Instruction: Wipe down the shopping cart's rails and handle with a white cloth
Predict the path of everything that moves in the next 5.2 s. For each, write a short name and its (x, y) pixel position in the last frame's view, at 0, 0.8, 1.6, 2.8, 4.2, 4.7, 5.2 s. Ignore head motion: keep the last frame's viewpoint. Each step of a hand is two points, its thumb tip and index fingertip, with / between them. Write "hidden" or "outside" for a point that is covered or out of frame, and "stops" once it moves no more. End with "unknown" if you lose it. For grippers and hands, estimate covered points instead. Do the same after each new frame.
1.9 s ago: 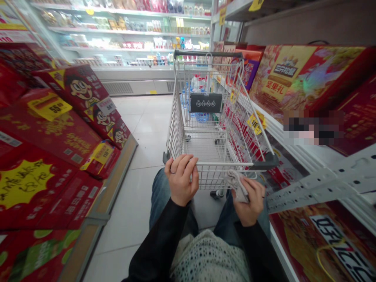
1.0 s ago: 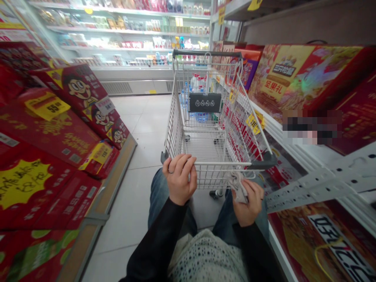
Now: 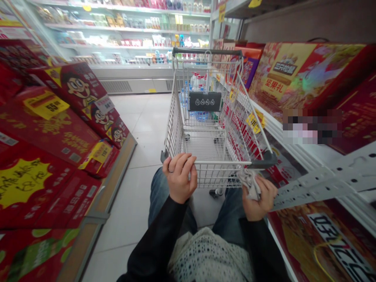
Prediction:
white cloth: (250, 183) (245, 185) (227, 190) (218, 191) (214, 191) (212, 191) (208, 191)
right hand: (241, 183)/(251, 180) (239, 185)/(247, 182) (227, 191)/(232, 187) (224, 195)/(220, 187) (220, 198)/(214, 187) (218, 199)/(210, 185) (213, 197)/(207, 185)

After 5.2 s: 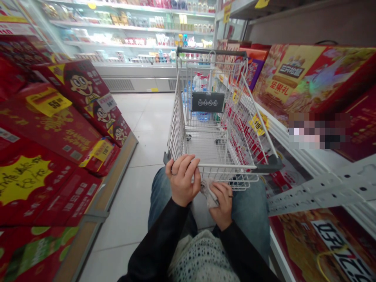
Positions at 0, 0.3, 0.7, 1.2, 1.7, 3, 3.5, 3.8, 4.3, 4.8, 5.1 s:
white cloth: (210, 194) (211, 193) (211, 192) (210, 187) (203, 191) (197, 191) (195, 191) (193, 192) (191, 191) stops
left hand: (195, 169)/(200, 161) (196, 169)/(200, 161) (195, 170)/(200, 160) (177, 179)/(170, 168) (180, 179)/(182, 176) (178, 180)/(181, 177) (176, 180)/(181, 177) (176, 181)/(181, 177) (174, 181)/(180, 178) stops
right hand: (216, 200)/(209, 188) (216, 201)/(210, 187) (216, 198)/(210, 186) (215, 194)/(209, 184) (212, 194)/(205, 185) (206, 195)/(197, 185) (204, 194)/(195, 184) (202, 195)/(192, 185) (198, 194)/(189, 185) (197, 197)/(187, 188) (199, 199)/(187, 188)

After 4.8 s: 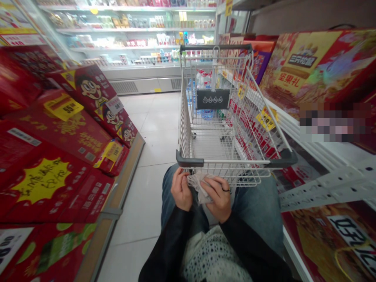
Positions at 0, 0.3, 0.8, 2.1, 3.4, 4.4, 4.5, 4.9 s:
white cloth: (201, 188) (201, 190) (201, 189) (203, 190) (205, 191) (208, 191) (210, 190) (212, 191)
right hand: (209, 193)/(199, 184) (210, 195)/(199, 185) (211, 193)/(201, 184) (213, 196)/(202, 184) (216, 198)/(204, 185) (219, 199)/(207, 185) (220, 198)/(209, 185) (222, 199)/(210, 185)

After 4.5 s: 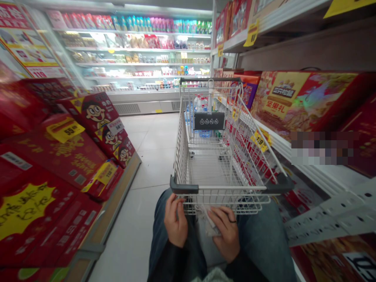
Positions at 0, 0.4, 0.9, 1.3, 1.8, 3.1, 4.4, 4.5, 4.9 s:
white cloth: (209, 220) (211, 221) (212, 221) (213, 220) (216, 221) (225, 220) (237, 220) (241, 220) (243, 219)
right hand: (220, 231)/(206, 214) (222, 232)/(208, 215) (224, 232)/(211, 214) (225, 231)/(212, 213) (228, 230)/(216, 213) (233, 224)/(224, 214) (240, 222)/(236, 214) (242, 222)/(239, 214) (246, 221)/(243, 213)

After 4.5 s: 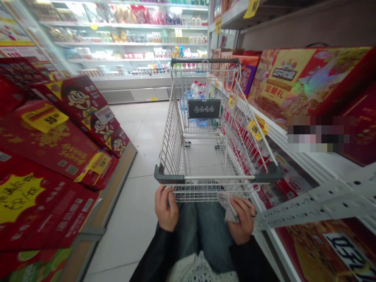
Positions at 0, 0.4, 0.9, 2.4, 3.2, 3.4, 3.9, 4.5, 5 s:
white cloth: (229, 207) (232, 206) (229, 207) (242, 207) (232, 208) (228, 209) (217, 211) (219, 206) (207, 209)
right hand: (231, 209)/(228, 202) (234, 208)/(231, 201) (234, 209)/(230, 201) (241, 208)/(241, 202) (235, 211)/(232, 205) (232, 211)/(229, 206) (223, 212)/(218, 206) (221, 209)/(218, 203) (215, 210)/(209, 204)

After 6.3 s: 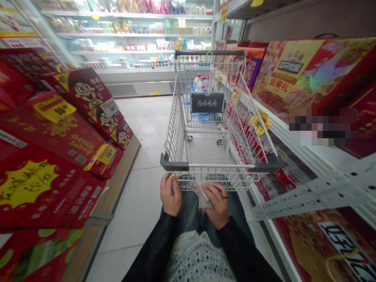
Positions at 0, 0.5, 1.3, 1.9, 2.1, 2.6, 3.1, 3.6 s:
white cloth: (201, 194) (196, 194) (188, 196) (188, 193) (187, 194) (196, 193) (209, 193) (238, 188)
right hand: (208, 198)/(200, 190) (204, 197)/(196, 190) (198, 201)/(187, 192) (195, 200)/(188, 190) (198, 199)/(189, 189) (204, 198)/(197, 190) (215, 198)/(208, 190) (235, 186)/(239, 182)

